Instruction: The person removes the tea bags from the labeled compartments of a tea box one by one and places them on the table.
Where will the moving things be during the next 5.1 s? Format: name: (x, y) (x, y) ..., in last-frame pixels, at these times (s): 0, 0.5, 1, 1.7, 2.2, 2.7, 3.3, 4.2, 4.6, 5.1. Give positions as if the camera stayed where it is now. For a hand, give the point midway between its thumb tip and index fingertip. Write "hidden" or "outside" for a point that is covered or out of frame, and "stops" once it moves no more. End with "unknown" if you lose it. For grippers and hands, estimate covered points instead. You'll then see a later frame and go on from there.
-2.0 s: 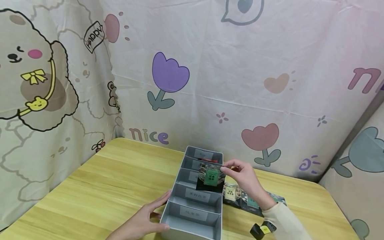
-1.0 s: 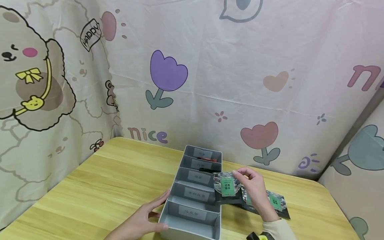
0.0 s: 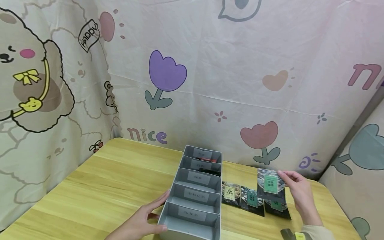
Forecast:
green-label tea bag: (271, 185) (296, 195) (307, 208) (304, 210) stops
right hand: (277, 174) (301, 184) (310, 198) (308, 200) unknown

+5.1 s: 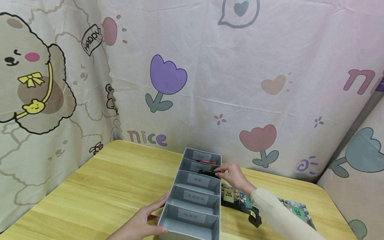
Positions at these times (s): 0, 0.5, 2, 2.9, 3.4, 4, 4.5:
white-label tea bag: (209, 173) (209, 172) (218, 175) (235, 190) (239, 197) (236, 203) (233, 212)
right hand: (212, 175) (213, 172) (224, 166) (241, 181) (247, 189) (242, 194) (237, 202)

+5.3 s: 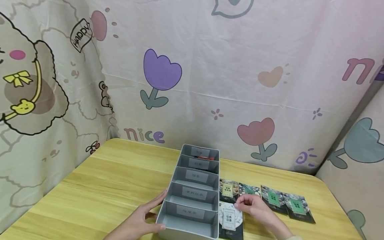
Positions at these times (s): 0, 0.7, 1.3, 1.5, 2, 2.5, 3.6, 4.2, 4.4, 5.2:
right hand: (232, 209) (230, 208) (230, 207) (230, 207) (230, 205) (232, 203) (215, 170) (209, 170) (209, 169) (208, 174)

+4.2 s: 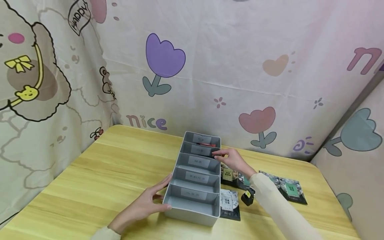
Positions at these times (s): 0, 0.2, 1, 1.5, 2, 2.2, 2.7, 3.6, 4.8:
white-label tea bag: hidden hidden (206, 155) (206, 155) (207, 155) (208, 154) (209, 149) (221, 172) (242, 191)
right hand: (211, 157) (210, 157) (210, 161) (211, 161) (213, 160) (212, 158) (217, 147) (227, 161) (247, 180)

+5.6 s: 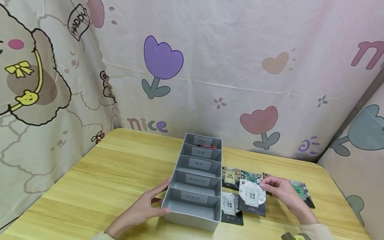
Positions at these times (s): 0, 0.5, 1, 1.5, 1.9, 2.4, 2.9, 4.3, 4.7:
white-label tea bag: (253, 197) (257, 206) (259, 210) (258, 212) (257, 216) stops
right hand: (257, 187) (261, 196) (262, 200) (261, 201) (260, 201) (260, 199) (259, 199) (223, 151) (216, 148)

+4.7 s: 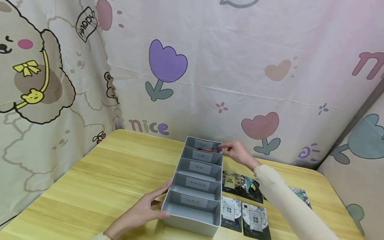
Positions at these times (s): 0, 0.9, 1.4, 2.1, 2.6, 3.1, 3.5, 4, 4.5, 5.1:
red tea bag: (208, 150) (207, 150) (207, 150) (209, 150) (211, 150) (211, 149) (213, 147) (216, 144) (218, 149) (228, 162)
right hand: (217, 151) (212, 153) (212, 153) (213, 152) (215, 152) (216, 149) (218, 145) (222, 139) (225, 142) (232, 154)

